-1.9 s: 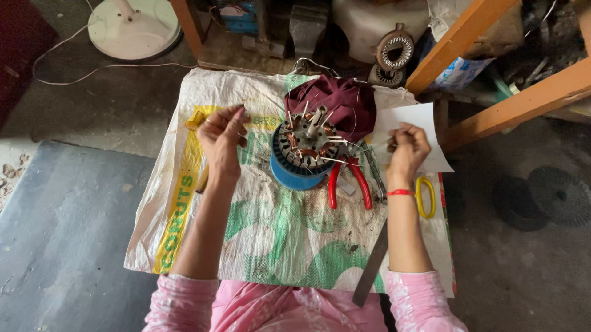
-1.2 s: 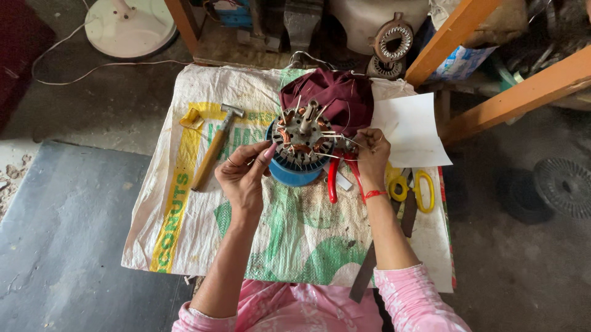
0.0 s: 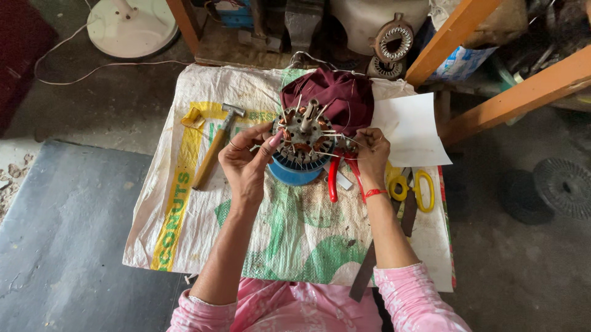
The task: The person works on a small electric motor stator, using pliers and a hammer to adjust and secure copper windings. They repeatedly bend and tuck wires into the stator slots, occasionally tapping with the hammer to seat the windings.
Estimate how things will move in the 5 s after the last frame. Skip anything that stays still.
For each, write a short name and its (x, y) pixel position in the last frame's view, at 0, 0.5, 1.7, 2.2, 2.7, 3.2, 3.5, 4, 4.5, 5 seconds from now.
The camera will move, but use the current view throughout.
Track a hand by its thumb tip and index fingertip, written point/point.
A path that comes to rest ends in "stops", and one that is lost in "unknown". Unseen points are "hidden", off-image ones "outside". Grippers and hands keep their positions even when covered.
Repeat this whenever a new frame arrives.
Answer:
thin copper wire: (316, 137) (309, 138) (268, 132) (267, 129) (264, 128) (255, 134) (265, 136) (275, 140) stops
left hand: (276, 139)/(269, 125) (254, 136)/(253, 134) (256, 140)/(259, 132) (260, 139)/(261, 130) (253, 140)/(255, 125) (237, 142)/(252, 136) (255, 148)/(260, 139) (269, 148)/(269, 144) (263, 146)/(266, 145) (266, 150)/(262, 148)
right hand: (358, 132)/(358, 133) (358, 132)/(358, 133) (274, 128)/(272, 116) (279, 132)/(272, 116) (272, 130)/(266, 117) (277, 132)/(269, 130) (278, 134)/(270, 130) (277, 130)/(270, 128) (279, 130)/(272, 128) (278, 130)/(269, 124)

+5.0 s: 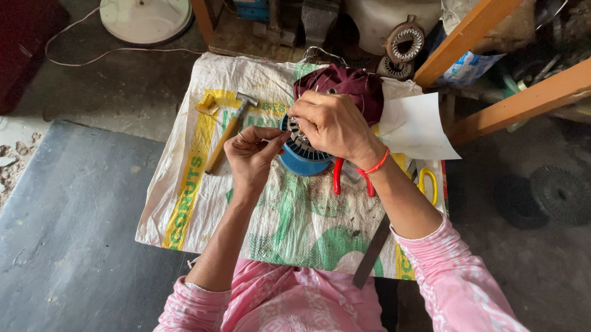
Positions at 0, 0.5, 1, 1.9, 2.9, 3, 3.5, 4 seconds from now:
left hand: (283, 137)/(280, 134) (280, 136)/(274, 127) (284, 137)/(277, 124) (285, 133)/(268, 107) (273, 131)/(288, 138) (270, 132)/(286, 136) (277, 138)/(285, 132) (284, 137)/(287, 136)
right hand: (299, 117)/(291, 110) (290, 131)/(279, 118) (291, 128)/(287, 121) (289, 124)/(289, 121) (288, 129)/(289, 125) (290, 130)/(288, 127) stops

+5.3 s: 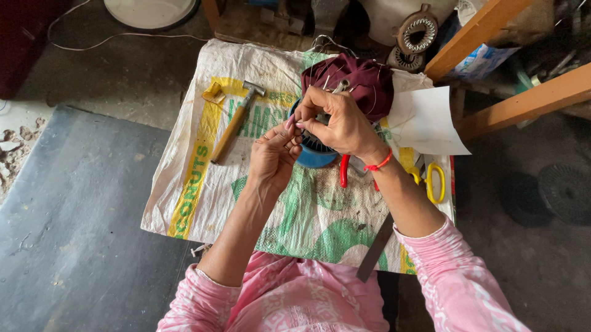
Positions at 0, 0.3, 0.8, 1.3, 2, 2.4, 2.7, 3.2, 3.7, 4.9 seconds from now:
thin copper wire: (295, 123) (295, 123) (301, 121) (297, 121) (368, 122) (369, 126) (367, 124) hidden hidden hidden
left hand: (288, 125)/(294, 120) (287, 124)/(291, 118) (294, 126)/(291, 123) (285, 131)/(295, 126) (286, 132)/(292, 122) (277, 142)/(262, 116) (260, 119)/(260, 123) (279, 110)/(265, 82) (301, 122)/(288, 88) (296, 128)/(285, 105)
right hand: (298, 123)/(310, 118) (299, 124)/(308, 119) (305, 118)/(308, 117) (297, 120)/(298, 114) (438, 94)/(436, 97) (394, 113)/(393, 116) (382, 114)/(383, 116) (379, 107)/(394, 97) (343, 119)/(345, 108) (385, 122)/(391, 121)

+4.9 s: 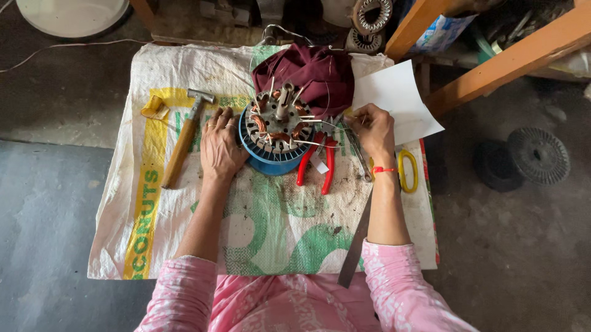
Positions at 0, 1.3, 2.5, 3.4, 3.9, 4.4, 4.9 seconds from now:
yellow-handled screwdriver: hidden hidden (419, 87) (282, 65) (278, 71) (286, 68) (293, 53)
left hand: (253, 136)/(236, 113) (247, 132)/(235, 114) (241, 130)/(235, 115) stops
right hand: (347, 117)/(353, 116) (288, 128)/(298, 111) (395, 84)/(400, 77) (267, 77)/(280, 63) (260, 86)/(271, 73) (269, 74)/(282, 64) (273, 57)/(286, 46)

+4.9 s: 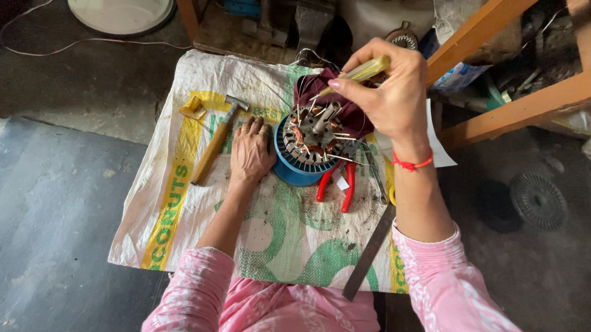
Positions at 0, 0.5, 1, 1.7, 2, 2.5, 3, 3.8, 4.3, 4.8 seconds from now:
yellow-handled screwdriver: (351, 78) (330, 89) (330, 97) (330, 89) (328, 90) (328, 95) (328, 99) (288, 202) (357, 257) (347, 222)
left hand: (271, 135)/(266, 125) (272, 135)/(267, 125) (272, 135)/(266, 124) (272, 135)/(267, 125) (272, 135)/(266, 125) (273, 133)/(266, 123) (273, 134)/(266, 123) (272, 135)/(269, 124) (271, 135)/(268, 124) (277, 177)/(281, 172)
right hand: (332, 79)/(346, 72) (315, 89)/(330, 85) (316, 100)/(328, 95) (316, 91)/(332, 85) (314, 93)/(328, 85) (313, 99)/(327, 92) (313, 100)/(327, 95) (283, 218)/(281, 212) (332, 274)/(336, 271) (338, 194)/(337, 180)

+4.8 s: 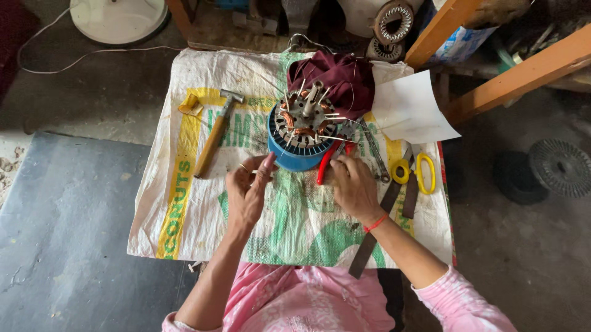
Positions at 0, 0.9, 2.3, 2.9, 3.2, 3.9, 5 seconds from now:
yellow-handled screwdriver: (340, 198) (331, 161) (309, 197) (249, 160) (239, 159) (245, 145) (242, 140)
left hand: (268, 163)/(274, 158) (292, 173)/(302, 157) (304, 188)/(313, 190) (254, 168)/(248, 160) (248, 158)/(245, 151) (256, 146)/(251, 135) (250, 139)/(247, 132)
right hand: (338, 174)/(335, 160) (331, 168)/(341, 150) (313, 213)/(311, 197) (347, 147)/(351, 146) (348, 144)/(351, 144) stops

